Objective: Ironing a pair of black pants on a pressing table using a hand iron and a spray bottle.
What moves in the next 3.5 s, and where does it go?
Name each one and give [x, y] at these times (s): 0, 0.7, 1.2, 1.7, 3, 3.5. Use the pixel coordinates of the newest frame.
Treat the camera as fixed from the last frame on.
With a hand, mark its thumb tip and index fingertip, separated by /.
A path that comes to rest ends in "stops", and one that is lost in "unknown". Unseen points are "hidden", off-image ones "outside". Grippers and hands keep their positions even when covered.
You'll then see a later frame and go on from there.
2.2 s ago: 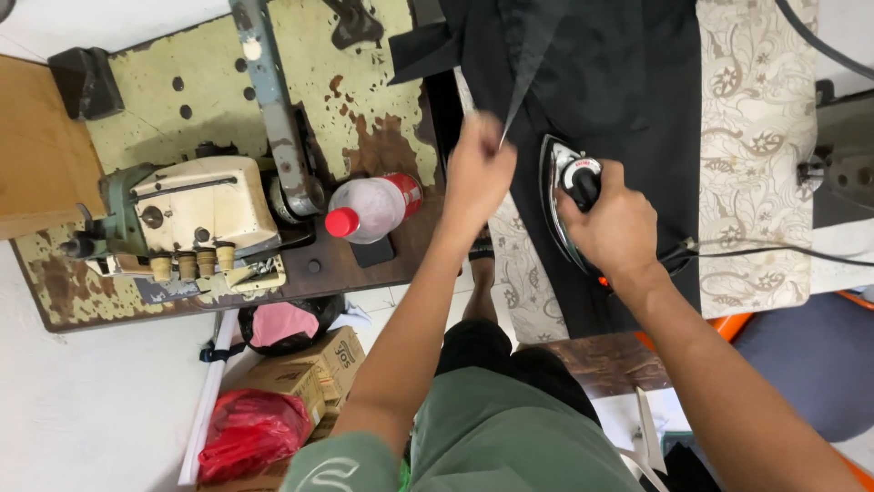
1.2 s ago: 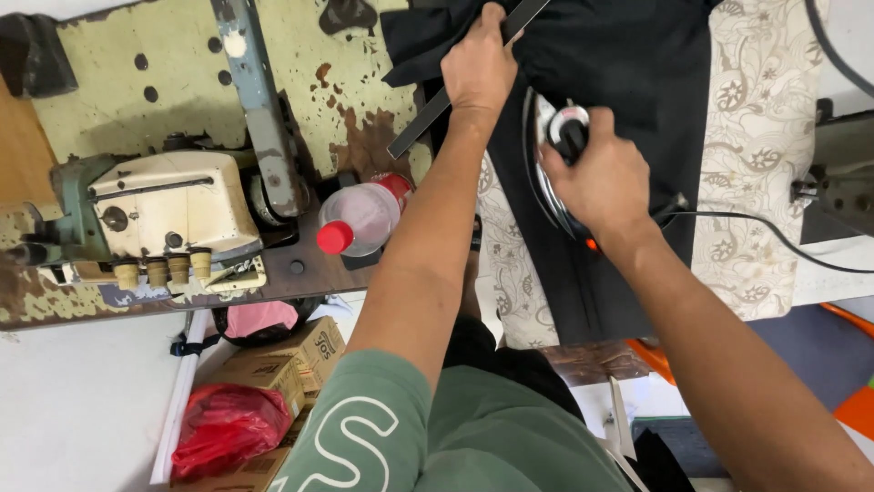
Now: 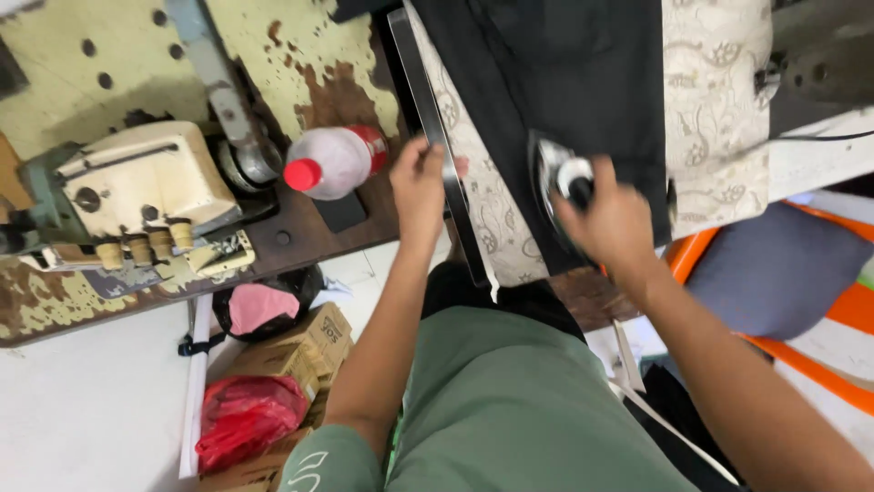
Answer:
black and chrome hand iron: [574, 194] [713, 293] outside [844, 162] [854, 157] [854, 157]
long metal ruler: [438, 150] [525, 151] [526, 137] [700, 107] stops
left hand: [438, 144]/[439, 134] [532, 139]/[520, 129] [545, 134]/[518, 95] [555, 138]/[531, 102] [588, 11]/outside [603, 21]/outside
right hand: [554, 193]/[592, 169] [717, 300]/[735, 274] outside [863, 187]/outside [539, 165]/[547, 128] [543, 154]/[549, 119]

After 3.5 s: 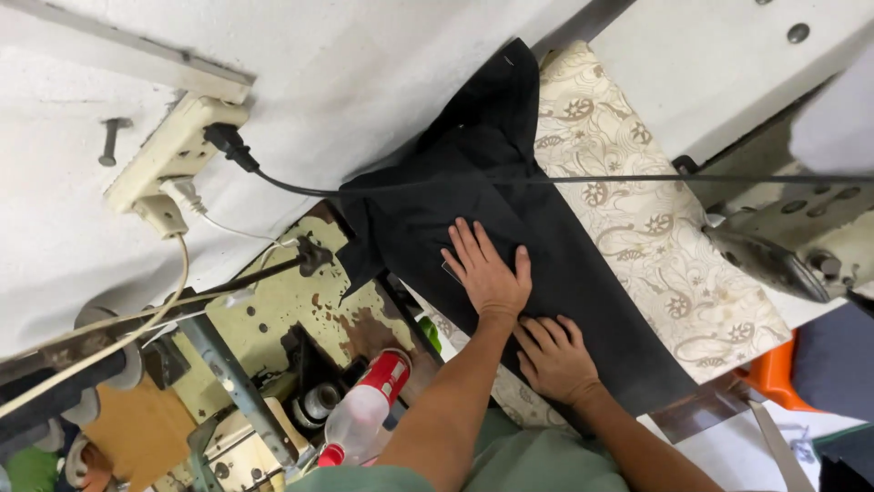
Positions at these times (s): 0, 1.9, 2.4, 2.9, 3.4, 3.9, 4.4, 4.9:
black pants: [539, 246] [520, 254] [505, 266] [500, 267] [519, 236] [509, 282] [538, 300] [531, 299]
left hand: [525, 248]/[477, 221] [394, 117]/[402, 111] [354, 220]/[369, 213] [383, 241]/[386, 259] [378, 174]/[383, 175] [418, 240]/[391, 226] [601, 443]/[578, 429] [613, 470]/[616, 467]
right hand: [519, 351]/[512, 325] [649, 440]/[662, 412] [619, 457]/[635, 443] [616, 449]/[632, 426] [633, 412]/[626, 389] [576, 466]/[573, 420] [640, 417]/[624, 403] [677, 455]/[672, 445]

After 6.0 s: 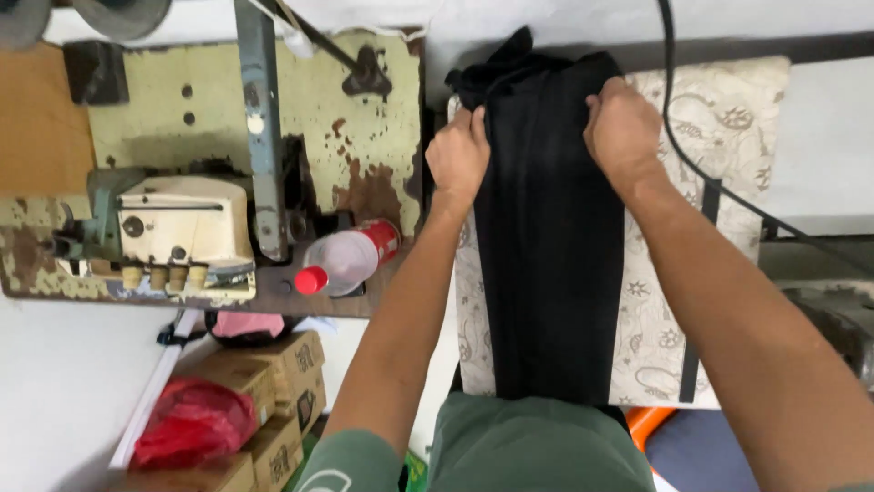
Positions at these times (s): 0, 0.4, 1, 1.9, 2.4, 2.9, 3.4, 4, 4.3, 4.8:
black pants: [549, 225] [564, 216] [561, 219] [563, 238] stops
plastic bottle with red cap and label: [348, 258] [348, 258] [348, 258] [492, 224] [555, 187] [564, 207] [572, 255] [587, 350] [589, 399] [595, 472]
left hand: [477, 113]/[470, 131] [451, 96]/[470, 118] [458, 99]/[461, 116] [501, 204]/[508, 179] [504, 125]/[521, 94] [508, 136]/[521, 106] [513, 181]/[529, 159] [519, 267]/[538, 250] [518, 307]/[539, 292] [517, 367]/[538, 353]
right hand: [590, 98]/[612, 102] [685, 87]/[687, 103] [667, 83]/[670, 101] [459, 284]/[476, 215] [519, 186]/[538, 177] [519, 204]/[547, 189] [530, 259]/[552, 242] [542, 366]/[570, 331] [546, 423]/[572, 382] outside/[578, 452]

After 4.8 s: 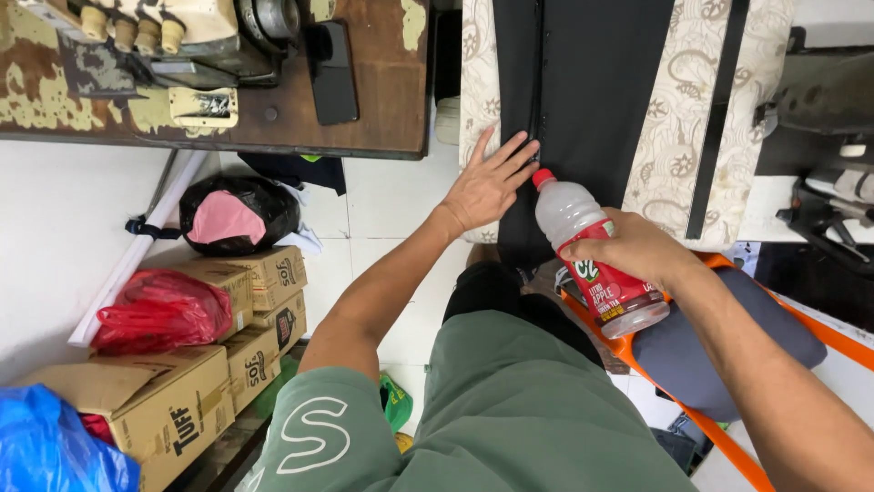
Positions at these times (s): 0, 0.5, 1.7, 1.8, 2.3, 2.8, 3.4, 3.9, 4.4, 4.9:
black pants: [580, 96] [580, 96] [576, 30] [571, 25] [567, 24] [566, 13] [558, 85] [556, 99] [551, 92] [544, 109]
plastic bottle with red cap and label: [597, 254] [571, 306] [355, 91] [355, 91] [355, 91] [355, 91] [355, 91] [355, 91] [355, 91] [554, 265]
left hand: [516, 182]/[539, 162] [512, 246]/[525, 228] outside outside outside outside [506, 193]/[512, 179] [509, 234]/[519, 221] [507, 238]/[518, 229] [503, 224]/[513, 222]
right hand: [555, 260]/[580, 233] [543, 340]/[561, 265] [550, 84]/[590, 43] [548, 70]/[589, 28] [553, 4]/outside [537, 91]/[570, 38] [581, 207]/[572, 183] [581, 247]/[566, 234] [361, 158]/[397, 72] [508, 274]/[546, 248]

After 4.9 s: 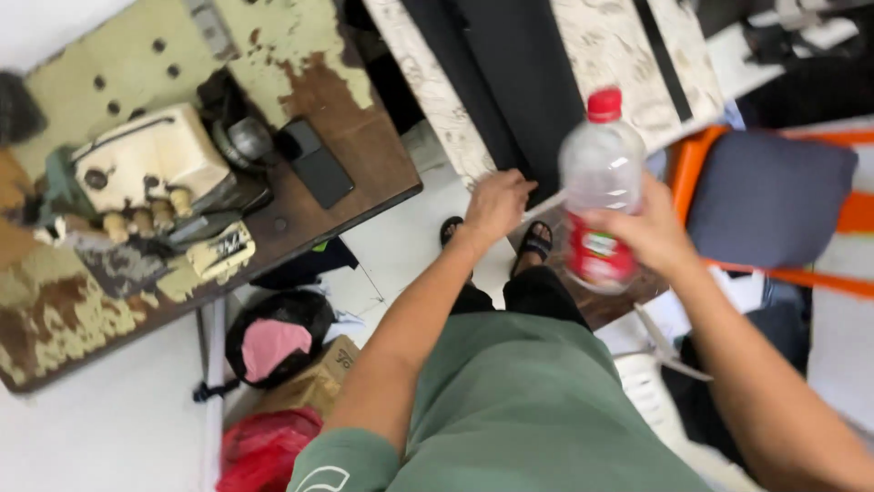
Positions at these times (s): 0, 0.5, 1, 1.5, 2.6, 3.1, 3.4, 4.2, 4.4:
plastic bottle with red cap and label: [602, 194] [611, 272] [625, 275] [598, 244] [509, 73] [583, 205] [650, 251] [309, 109] [320, 100]
left hand: [527, 195]/[534, 189] [529, 200]/[539, 192] [526, 204]/[538, 193] [531, 213]/[540, 201] [526, 193]/[536, 183] [533, 204]/[538, 196] [528, 213]/[541, 198] [520, 217]/[522, 207] [529, 218]/[533, 207]
right hand: [574, 220]/[590, 182] [590, 262]/[602, 254] [605, 273]/[616, 259] [568, 244]/[587, 224] [472, 67]/[498, 49] [556, 204]/[580, 180] [620, 245]/[649, 221] [296, 133]/[307, 64] [364, 133]/[375, 59]

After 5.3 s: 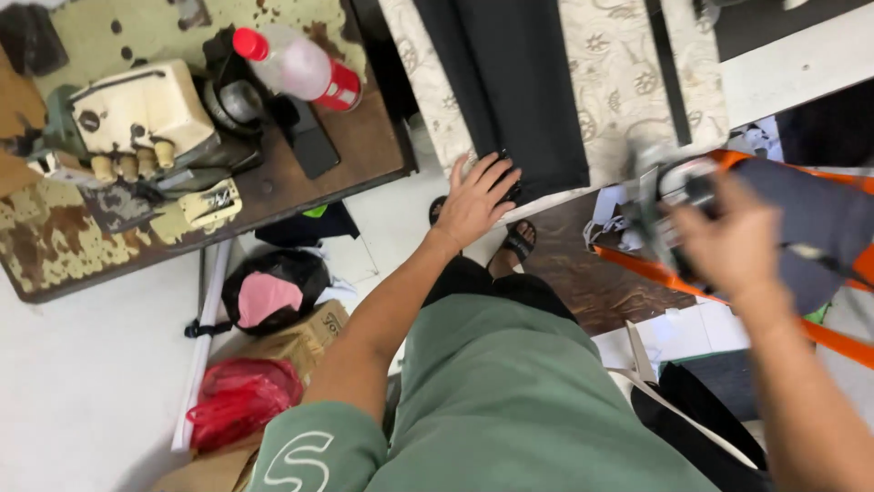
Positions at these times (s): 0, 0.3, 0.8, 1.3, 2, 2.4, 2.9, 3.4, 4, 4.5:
black and chrome hand iron: [680, 208] [550, 229] [536, 201] [522, 170] [523, 160] [523, 162] [516, 149] [510, 127] [499, 82] [492, 50]
left hand: [513, 203]/[518, 173] [509, 206]/[511, 155] [482, 122]/[483, 96] [476, 53]/[464, 11] [471, 42]/[460, 5] [470, 43]/[459, 6] [470, 43]/[459, 5] outside outside outside
right hand: [674, 203]/[692, 174] [539, 229]/[563, 200] [522, 205]/[551, 183] [503, 155]/[537, 144] [502, 146]/[534, 130] [501, 147]/[533, 131] [496, 137]/[528, 122] [486, 104]/[522, 91] [470, 51]/[509, 43] [458, 12]/[497, 10]

